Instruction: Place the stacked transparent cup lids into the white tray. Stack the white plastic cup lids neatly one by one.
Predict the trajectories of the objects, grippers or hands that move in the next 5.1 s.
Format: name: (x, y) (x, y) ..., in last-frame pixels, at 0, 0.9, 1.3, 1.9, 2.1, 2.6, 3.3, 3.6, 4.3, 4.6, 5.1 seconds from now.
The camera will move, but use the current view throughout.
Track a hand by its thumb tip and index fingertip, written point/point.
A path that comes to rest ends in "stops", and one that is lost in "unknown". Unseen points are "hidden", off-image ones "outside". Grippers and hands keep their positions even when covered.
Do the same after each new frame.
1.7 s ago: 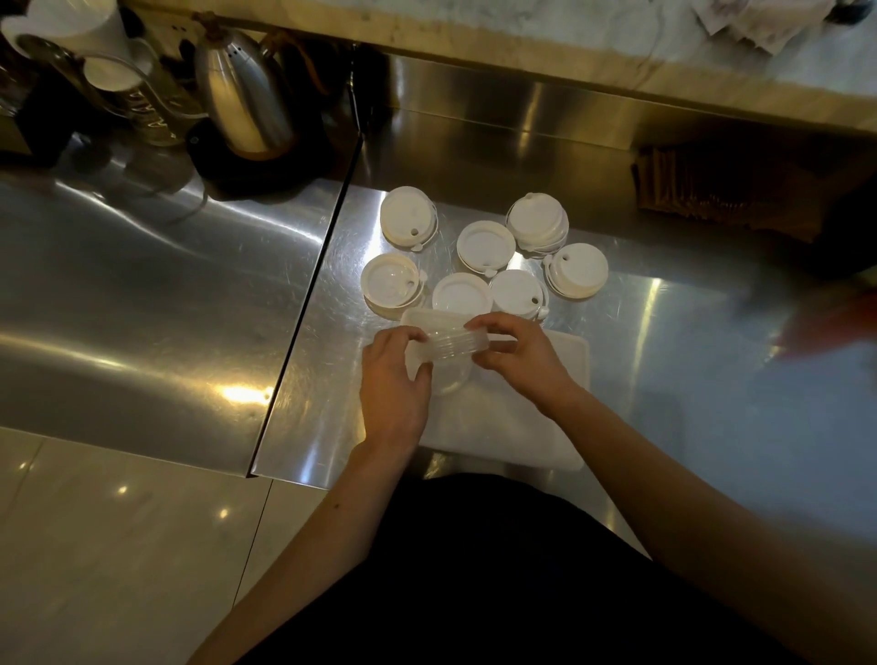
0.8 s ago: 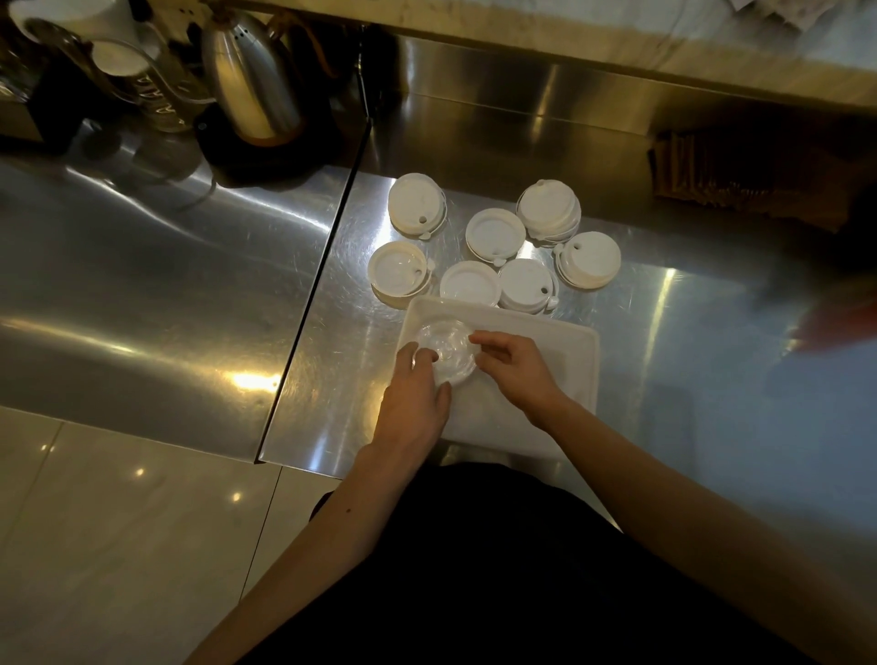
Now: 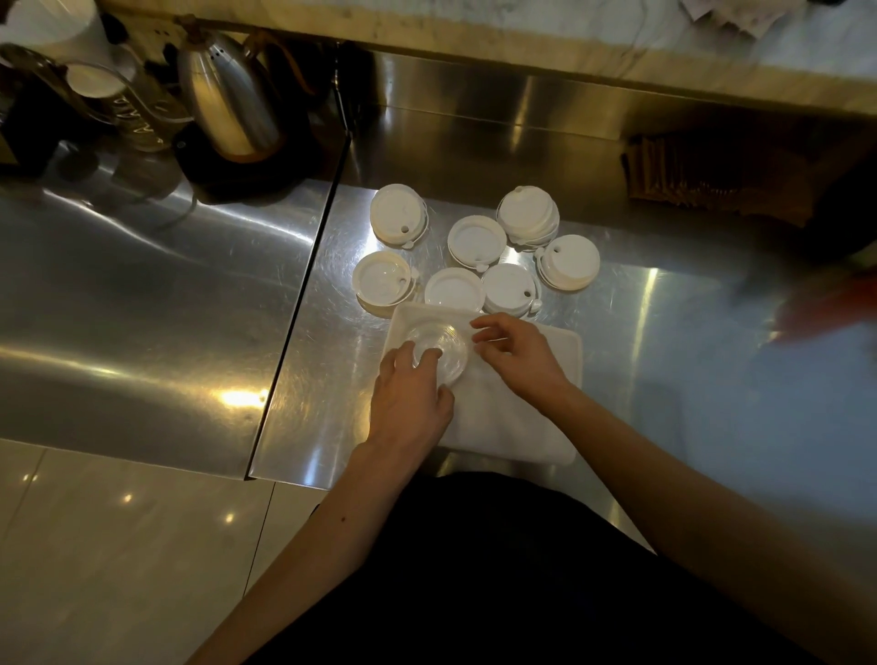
white plastic cup lids: (382, 278) (382, 278) (398, 277) (378, 262) (375, 259) (397, 245) (422, 254) (419, 264) (394, 265) stops
white plastic cup lids: (454, 289) (454, 289) (454, 289) (453, 291) (449, 280) (453, 225) (431, 244) (428, 252) (399, 244) stops
left hand: (440, 382)/(433, 345) (406, 282)/(377, 240) (414, 306)/(381, 246) (395, 267)/(365, 250) (372, 244)/(361, 242) (386, 224)/(405, 231) (410, 226)/(421, 238) (411, 235)/(423, 248) (374, 223)/(405, 221) (381, 234)/(408, 238) (380, 246)/(392, 243)
right hand: (479, 342)/(472, 325) (497, 278)/(506, 258) (472, 288)/(479, 270) (475, 281)/(481, 277) (469, 269)/(477, 266) (472, 233)/(487, 217) (455, 272)/(446, 241) (458, 274)/(441, 247) (492, 245)/(507, 246) (473, 243)/(494, 244) (489, 237)/(497, 229)

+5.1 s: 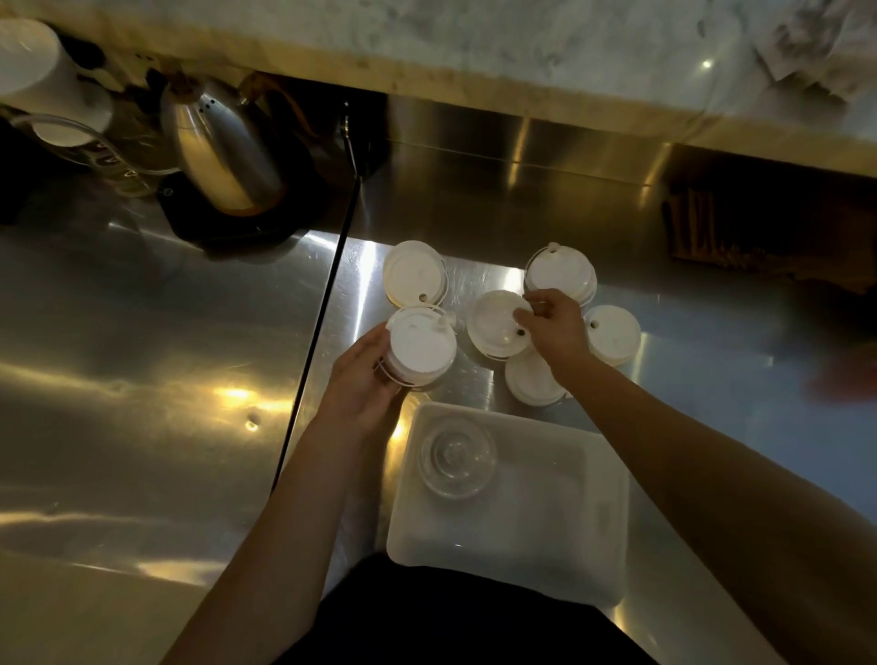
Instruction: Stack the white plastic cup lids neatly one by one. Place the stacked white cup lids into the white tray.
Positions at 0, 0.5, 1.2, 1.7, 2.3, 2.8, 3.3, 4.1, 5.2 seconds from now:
white plastic cup lids: (415, 359) (445, 369) hidden hidden hidden hidden hidden hidden hidden
white plastic cup lids: (421, 341) (449, 349) (464, 373) hidden hidden hidden hidden hidden hidden
white plastic cup lids: (499, 324) (507, 336) (485, 348) (480, 356) (466, 354) (449, 354) (442, 352) (457, 359) hidden
white plastic cup lids: (533, 378) (533, 378) (533, 378) (533, 378) (533, 378) (540, 378) (537, 387) (588, 361) (543, 490)
left hand: (398, 334)/(411, 327) (426, 347)/(436, 339) (440, 346)/(446, 322) (458, 350)/(448, 324) (437, 353)/(441, 328) (428, 352)/(431, 331) (425, 356)/(410, 321) (444, 368)/(428, 328) (509, 466)/(506, 434)
right hand: (519, 313)/(526, 299) (525, 337)/(528, 319) (499, 388)/(487, 328) (493, 393)/(484, 341) (544, 358)/(552, 323) (546, 372)/(573, 363) (560, 375)/(566, 364) (621, 312)/(613, 315) (591, 457)/(581, 455)

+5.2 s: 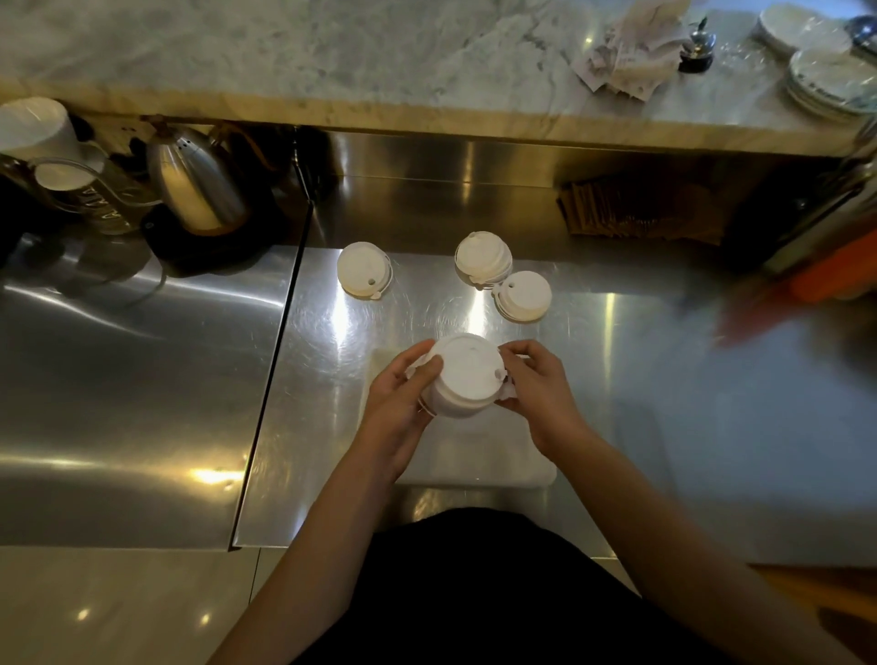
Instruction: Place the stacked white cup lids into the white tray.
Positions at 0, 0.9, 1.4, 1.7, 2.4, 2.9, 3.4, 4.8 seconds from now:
white plastic cup lids: (466, 370) (488, 406) stops
white plastic cup lids: (484, 258) (484, 258) (484, 258) (484, 258) (484, 258) (484, 258) (483, 260) (457, 311)
white plastic cup lids: (523, 296) (523, 296) (523, 296) (523, 296) (523, 296) (523, 296) (523, 294) (517, 322)
left hand: (439, 361)/(437, 346) (458, 411)/(465, 390) (474, 420)/(483, 391) (477, 418)/(482, 386) (469, 389)/(467, 369) (449, 301)/(444, 288) (476, 256)/(463, 235) (483, 292)/(449, 280)
right hand: (504, 351)/(498, 354) (506, 406)/(512, 378) (503, 401)/(507, 372) (508, 409)/(511, 375) (524, 374)/(523, 347) (535, 318)/(544, 293) (520, 295)/(548, 268) (510, 317)/(538, 303)

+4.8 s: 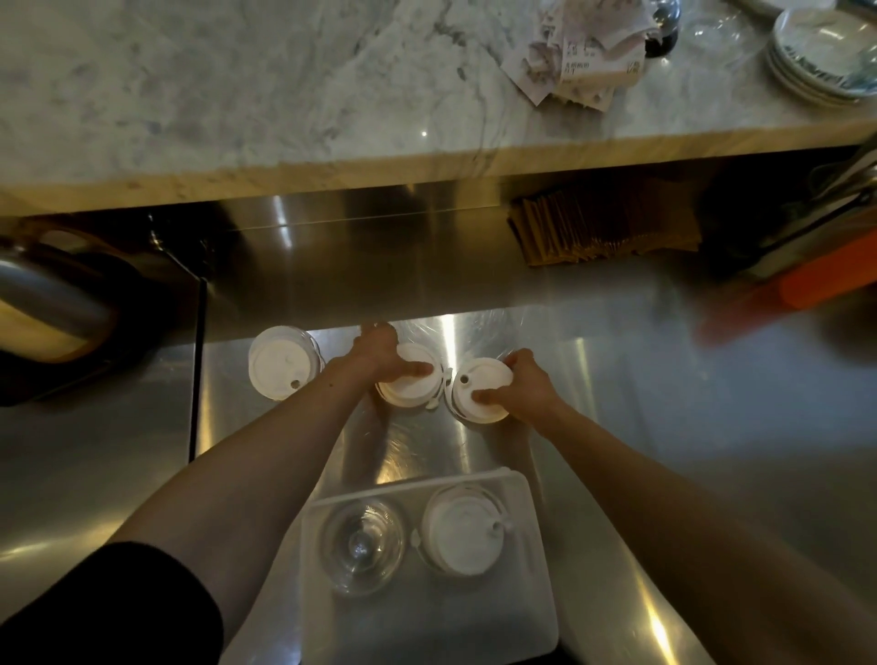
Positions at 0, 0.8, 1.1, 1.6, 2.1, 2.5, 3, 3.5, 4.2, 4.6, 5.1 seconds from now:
white plastic cup lids: (411, 376) (394, 397) (384, 409) (397, 446) (425, 503) (440, 533) (439, 541) (465, 550) (466, 536) (468, 531) (469, 541)
white plastic cup lids: (482, 389) (517, 389) (515, 406) (499, 434) (492, 491) (480, 523) (469, 536) (475, 575) hidden hidden hidden
left hand: (436, 370)/(394, 349) (394, 393)/(369, 370) (374, 405)/(356, 389) (370, 449)/(357, 417) (393, 498)/(401, 456) (407, 528)/(410, 486) (407, 548)/(406, 501) (450, 560)/(432, 523) (453, 553)/(439, 518) (454, 552)/(444, 525) (433, 532)/(416, 500)
right hand: (474, 396)/(504, 365) (532, 394)/(543, 376) (542, 408)/(546, 389) (537, 442)/(534, 410) (517, 470)/(503, 444) (497, 487)/(470, 468) (495, 519)/(476, 486) (501, 541)/(504, 499) (498, 543)/(494, 498) (498, 533)/(495, 487) (497, 525)/(500, 476)

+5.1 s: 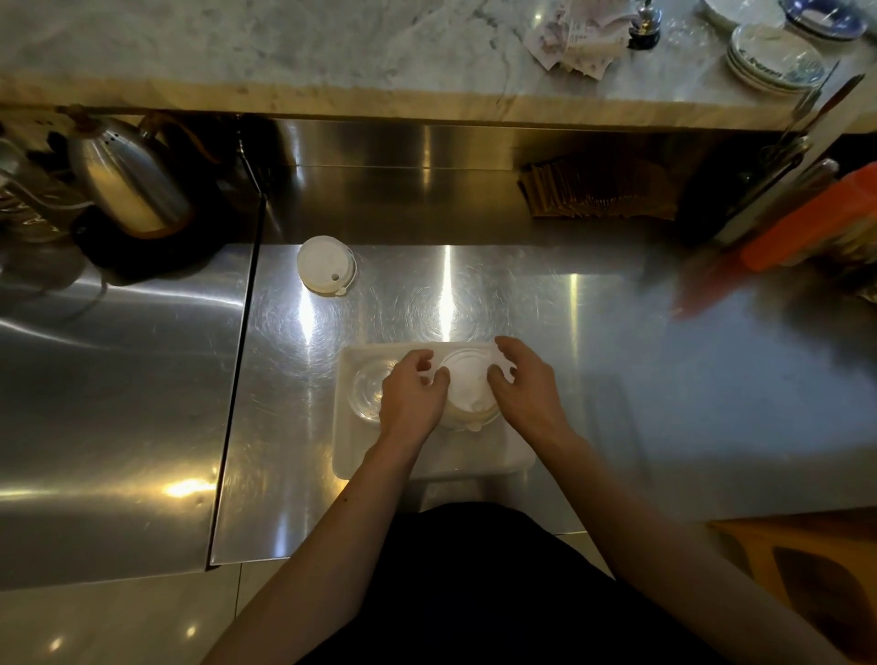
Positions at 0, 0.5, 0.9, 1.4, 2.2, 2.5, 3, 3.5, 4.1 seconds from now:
white plastic cup lids: (326, 265) (326, 265) (326, 265) (328, 263) (335, 265) (357, 304) (379, 425) (381, 455) (384, 457)
left hand: (443, 367)/(431, 352) (360, 295)/(350, 288) (320, 269)/(295, 259) (324, 265)/(302, 244) (333, 264)/(314, 247) (351, 316)/(334, 288) (364, 444)/(369, 414) (367, 459)/(376, 430) (371, 452)/(376, 432)
right hand: (493, 367)/(498, 338) (437, 306)/(445, 283) (371, 269)/(389, 254) (340, 275)/(362, 254) (348, 263)/(361, 253) (376, 315)/(384, 289) (400, 443)/(400, 418) (403, 459)/(395, 441) (415, 447)/(401, 432)

